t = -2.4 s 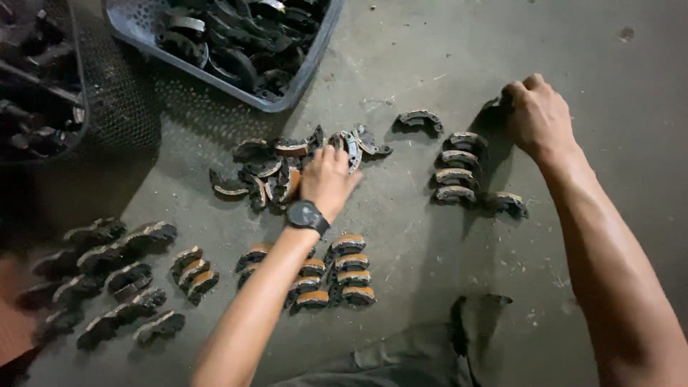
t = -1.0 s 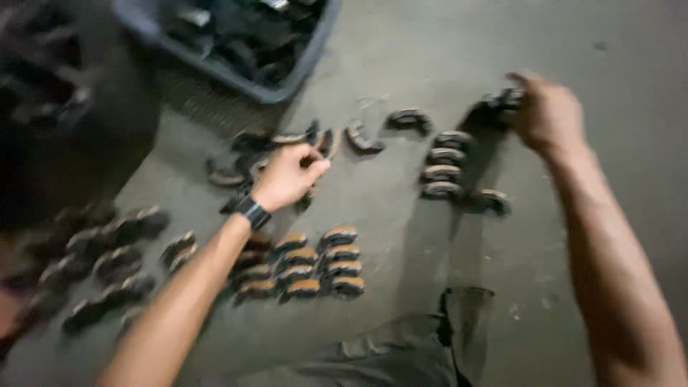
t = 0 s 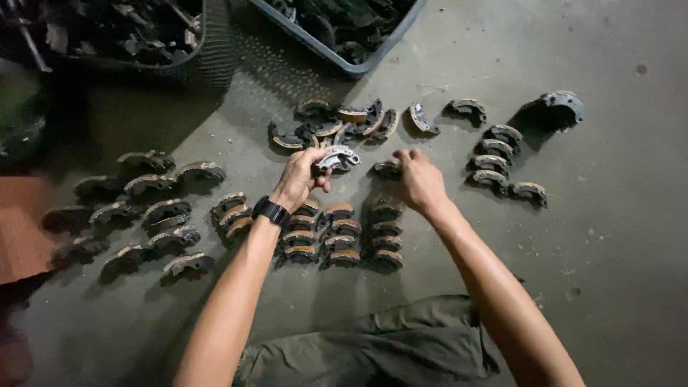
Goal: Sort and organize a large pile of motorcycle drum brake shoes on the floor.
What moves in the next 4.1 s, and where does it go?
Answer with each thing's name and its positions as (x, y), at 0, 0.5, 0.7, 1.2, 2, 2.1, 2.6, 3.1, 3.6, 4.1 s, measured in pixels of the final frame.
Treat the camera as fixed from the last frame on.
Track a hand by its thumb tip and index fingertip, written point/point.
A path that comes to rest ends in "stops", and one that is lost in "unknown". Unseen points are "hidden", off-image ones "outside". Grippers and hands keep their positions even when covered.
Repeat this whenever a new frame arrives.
worn curved brake shoe: (387, 169) (414, 178) (472, 99) (465, 114) stops
silver-sided brake shoe: (338, 157) (354, 173) (366, 170) (401, 155) (481, 71) (466, 84) stops
worn gray brake shoe: (421, 120) (421, 120) (421, 120) (421, 120) (421, 120) (421, 120) (431, 132) (497, 192) (538, 174) (529, 177)
tan-lined brake shoe: (386, 125) (386, 125) (386, 125) (386, 125) (386, 125) (386, 125) (388, 121) (412, 160) (435, 177) (477, 196)
left hand: (322, 149)/(335, 156) (349, 164)/(354, 175) (366, 172)/(367, 168) (388, 147)/(405, 141) (349, 137)/(356, 142) (356, 144)/(359, 144) (388, 133)/(388, 129) (401, 154)/(412, 155) (429, 176)/(436, 169) (478, 226)/(489, 180)
right hand: (391, 181)/(400, 161) (422, 184)/(423, 166) (477, 107)/(482, 90) (488, 90)/(483, 79) (483, 75)/(495, 60) (479, 81)/(483, 70) (440, 134)/(434, 125) (495, 200)/(510, 182) (544, 175)/(546, 166) (500, 198)/(495, 184)

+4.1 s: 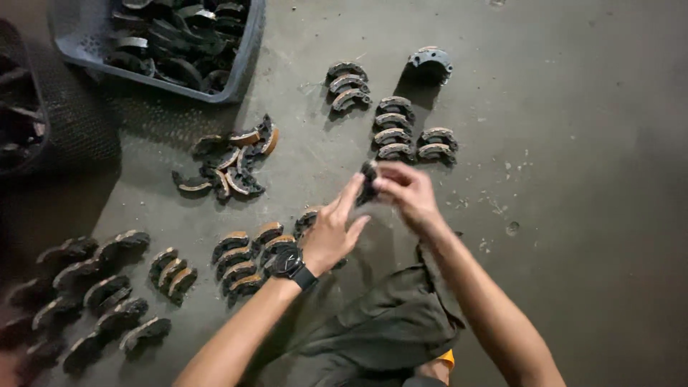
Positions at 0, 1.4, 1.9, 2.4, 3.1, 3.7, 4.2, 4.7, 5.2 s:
tan-lined brake shoe: (367, 182) (418, 132) stops
worn metal brake shoe: hidden (250, 165) (329, 178) (451, 115) (409, 119) stops
silver-sided brake shoe: hidden (204, 195) (247, 194) (325, 190) (318, 201) (302, 215) (303, 171) (319, 167) (319, 167)
tan-lined brake shoe: hidden hidden (229, 140) (229, 140) (229, 140) (229, 140) (229, 140) (242, 144) (324, 142)
left hand: (362, 216)/(351, 170) (219, 212)/(225, 203) (243, 192)/(244, 181) (319, 194)/(322, 174) (312, 211)/(318, 180) (295, 209)/(307, 195) (202, 196)/(200, 195) (233, 175)/(221, 173) (242, 176)/(248, 176)
right hand: (381, 179)/(377, 165) (260, 168)/(256, 151) (338, 172)/(330, 170) (445, 129)/(457, 120) (366, 162)/(361, 151) (310, 218)/(299, 196) (299, 165)/(295, 148) (256, 160)/(253, 138) (335, 146)/(319, 131)

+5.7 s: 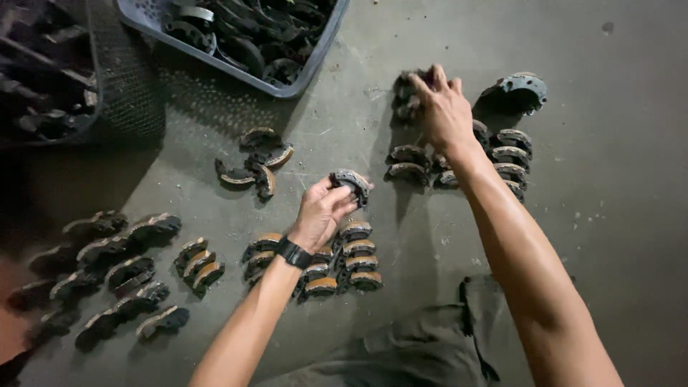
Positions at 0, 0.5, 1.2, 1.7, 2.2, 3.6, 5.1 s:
worn curved brake shoe: (409, 112) (409, 90) stops
silver-sided brake shoe: (414, 80) (411, 57) stops
dark curved brake shoe: (407, 95) (410, 72) stops
gray curved brake shoe: (351, 183) (354, 163) (411, 141) stops
tan-lined brake shoe: (278, 157) (278, 157) (278, 157) (302, 200) (349, 173) (413, 123) (413, 123)
orange-lined silver brake shoe: (265, 181) (265, 181) (265, 181) (263, 187) (270, 189) (359, 170) (369, 175)
black brake shoe with tan edge: (233, 176) (233, 176) (233, 176) (233, 176) (233, 176) (238, 188) (354, 200)
left hand: (347, 188)/(357, 180) (300, 162)/(352, 163) (248, 192)/(239, 195) (270, 196)/(253, 189) (241, 187)/(255, 194) (219, 203)/(230, 179) (350, 237)/(341, 200)
right hand: (431, 114)/(410, 74) (360, 172)/(357, 142) (338, 161)/(330, 151) (308, 202)/(306, 182) (355, 185)/(352, 171) (354, 182)/(355, 162) (352, 207)/(351, 193)

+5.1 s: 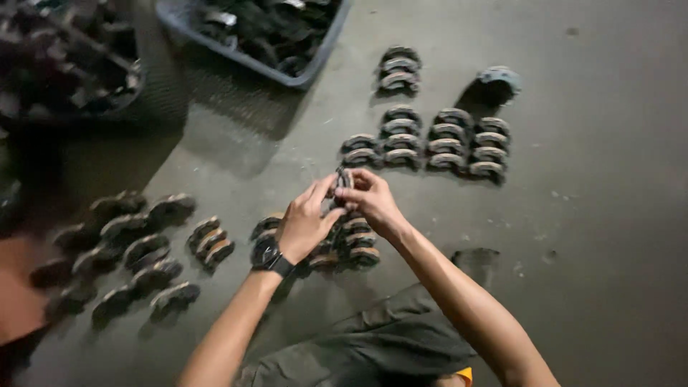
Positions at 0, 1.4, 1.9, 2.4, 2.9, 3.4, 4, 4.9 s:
black brake shoe with tan edge: (343, 184) (341, 147) stops
orange-lined brake shoe: (264, 280) (264, 280) (264, 280) (264, 280) (264, 280) (264, 283) (283, 303) (293, 300)
orange-lined brake shoe: (363, 256) (363, 256) (363, 256) (363, 256) (363, 256) (363, 256) (363, 256) (317, 305)
left hand: (342, 208)/(331, 173) (305, 216)/(304, 200) (236, 256)/(239, 246) (241, 285)/(234, 279) (262, 292)/(252, 291) (253, 293)/(247, 290) (291, 300)/(304, 295) (315, 291)/(319, 284)
right hand: (341, 187)/(340, 176) (424, 182)/(423, 175) (365, 235)/(363, 230) (333, 291)/(331, 285) (321, 312)/(315, 302) (306, 325)/(302, 319) (312, 304)/(306, 293) (326, 302)/(322, 285)

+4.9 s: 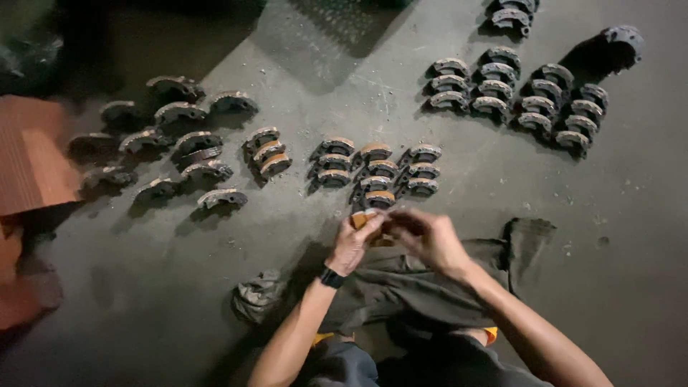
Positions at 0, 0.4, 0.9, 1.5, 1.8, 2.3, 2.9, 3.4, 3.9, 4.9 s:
orange-lined brake shoe: (359, 220) (295, 222) (294, 223) (275, 227) (256, 236) (321, 199) (300, 93) (314, 84) stops
orange-lined brake shoe: (380, 231) (311, 229) (312, 228) (294, 232) (275, 236) (333, 191) (305, 84) (316, 71) stops
brown-lined brake shoe: (334, 177) (334, 177) (334, 177) (334, 177) (306, 197) (343, 183) (309, 75) (318, 62) stops
orange-lined brake shoe: (378, 198) (378, 198) (378, 198) (378, 198) (378, 198) (378, 198) (378, 198) (378, 198) (378, 198) (360, 205)
left hand: (376, 218)/(379, 212) (310, 215)/(313, 214) (312, 216)/(314, 215) (296, 222)/(296, 216) (279, 226)/(279, 224) (342, 188)/(347, 188) (298, 145)/(297, 131) (310, 168)/(310, 156) (322, 189)/(322, 182) (333, 206)/(330, 207)
right hand: (397, 230)/(395, 213) (426, 201)/(426, 192) (384, 216)/(382, 195) (347, 190)/(347, 174) (320, 205)/(314, 189) (348, 194)/(347, 173) (319, 110)/(320, 76) (337, 103)/(333, 49) (418, 193)/(416, 184) (374, 217)/(387, 212)

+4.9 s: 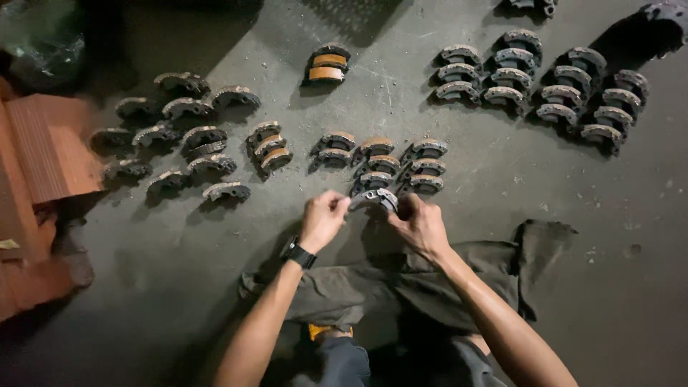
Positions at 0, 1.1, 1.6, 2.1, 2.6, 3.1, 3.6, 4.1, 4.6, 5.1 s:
orange-lined brake shoe: (375, 199) (296, 204) (307, 208) (327, 209) (337, 206) (342, 203) (343, 203) (359, 209) (351, 206) (349, 206)
orange-lined brake shoe: (334, 156) (328, 159) (367, 174) (383, 200) (377, 204) (386, 208) (381, 200) (370, 207) (366, 207) (363, 205)
left hand: (348, 200)/(346, 200) (288, 206)/(297, 192) (319, 218)/(321, 201) (346, 217)/(347, 207) (352, 215)/(353, 202) (356, 213)/(355, 202) (355, 210)/(357, 188) (373, 222)/(377, 198) (361, 212)/(368, 201) (350, 195)/(363, 195)
right hand: (389, 212)/(403, 207) (343, 178)/(336, 149) (370, 186)/(374, 167) (379, 208)/(380, 193) (387, 210)/(376, 195) (400, 207)/(378, 199) (392, 210)/(379, 201) (376, 222)/(373, 203) (382, 216)/(376, 201) (384, 210)/(372, 200)

